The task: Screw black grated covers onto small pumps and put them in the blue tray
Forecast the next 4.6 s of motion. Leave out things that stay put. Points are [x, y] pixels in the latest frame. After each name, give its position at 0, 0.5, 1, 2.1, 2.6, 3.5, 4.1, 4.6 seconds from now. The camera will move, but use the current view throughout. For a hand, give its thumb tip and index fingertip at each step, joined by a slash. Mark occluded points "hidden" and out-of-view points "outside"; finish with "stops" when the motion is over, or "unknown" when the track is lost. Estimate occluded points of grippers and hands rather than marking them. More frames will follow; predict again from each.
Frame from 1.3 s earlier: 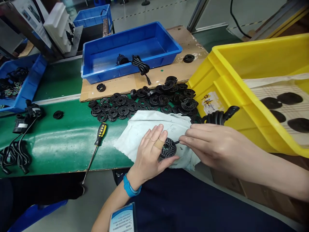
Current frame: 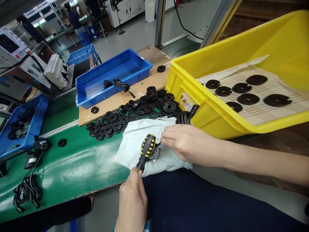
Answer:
yellow and black screwdriver: [142, 163] [140, 160] [128, 167] [132, 159] [104, 152] [99, 155] stops
left hand: [139, 176]/[143, 178] [134, 169]/[137, 168] [131, 172]/[131, 164] [132, 169]/[132, 161] [104, 161]/[103, 163] [161, 149]/[156, 142] [150, 147]/[150, 135] [148, 147]/[147, 137]
right hand: [166, 141]/[166, 146] [169, 143]/[167, 148] [168, 143]/[168, 149] [167, 144]/[167, 149] [169, 144]/[169, 149] [168, 148]/[161, 144] [158, 147]/[150, 147] [157, 144]/[148, 144]

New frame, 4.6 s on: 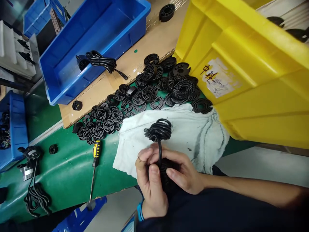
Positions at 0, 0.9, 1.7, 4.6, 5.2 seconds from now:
black pump with grated cover and coiled cable: [165, 174] [162, 172] [142, 165] [144, 163] [144, 162]
left hand: [151, 167]/[148, 152] [156, 172]/[157, 161] [149, 175]/[143, 163] unknown
right hand: [166, 172]/[151, 165] [165, 171]/[149, 166] [139, 172]/[139, 148] [139, 159]/[129, 139] [143, 152]/[128, 147]

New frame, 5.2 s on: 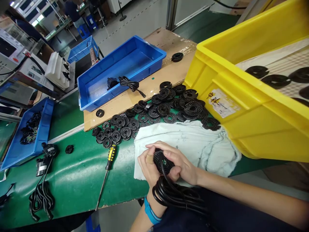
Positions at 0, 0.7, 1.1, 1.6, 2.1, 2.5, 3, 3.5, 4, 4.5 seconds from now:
yellow and black screwdriver: [108, 168] [108, 168] [108, 168] [108, 168] [108, 168] [108, 168] [108, 168] [108, 168] [111, 166] [121, 177]
black pump with grated cover and coiled cable: [163, 162] [162, 161] [160, 159] [161, 159] [161, 164] [159, 161] [158, 163] [157, 159] [156, 160] [156, 162]
left hand: [182, 167]/[153, 146] [157, 155]/[161, 144] [164, 154]/[160, 142] [160, 154]/[159, 142] [152, 153]/[162, 149] [150, 148]/[160, 147] [142, 151]/[150, 148] [134, 156]/[140, 147] [114, 179]/[111, 174] [123, 203]/[121, 193]
right hand: [163, 151]/[147, 148] [159, 150]/[147, 142] [158, 144]/[146, 141] [158, 145]/[148, 142] [160, 152]/[144, 147] [158, 151]/[143, 140] [175, 173]/[152, 148] [157, 163]/[153, 147] [153, 166]/[154, 149] [154, 168]/[153, 151]

